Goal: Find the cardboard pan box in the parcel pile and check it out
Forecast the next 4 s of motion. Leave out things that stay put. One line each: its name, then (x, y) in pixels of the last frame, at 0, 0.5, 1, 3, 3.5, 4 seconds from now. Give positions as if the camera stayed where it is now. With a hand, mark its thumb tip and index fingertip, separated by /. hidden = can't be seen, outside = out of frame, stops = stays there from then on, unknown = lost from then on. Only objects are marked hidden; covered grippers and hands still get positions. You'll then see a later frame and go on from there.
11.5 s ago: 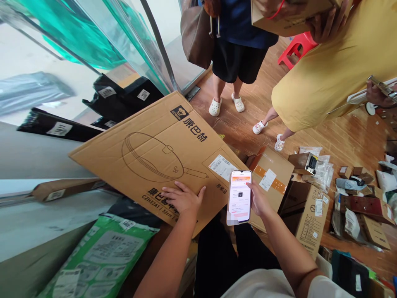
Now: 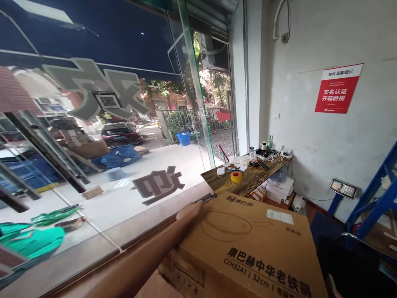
cardboard pan box: (245, 240) (227, 188) (233, 181) stops
left hand: (202, 202)/(198, 211) (192, 180)/(194, 187) (218, 180)/(217, 182) (255, 178)/(255, 174) (254, 178)/(256, 172) unknown

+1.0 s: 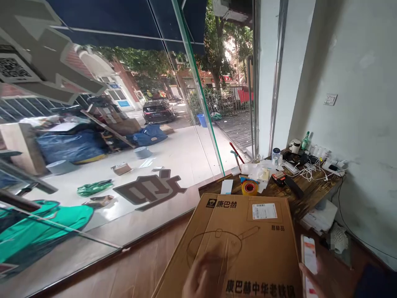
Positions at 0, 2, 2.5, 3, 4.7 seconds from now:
left hand: (206, 263)/(207, 253) outside outside unknown

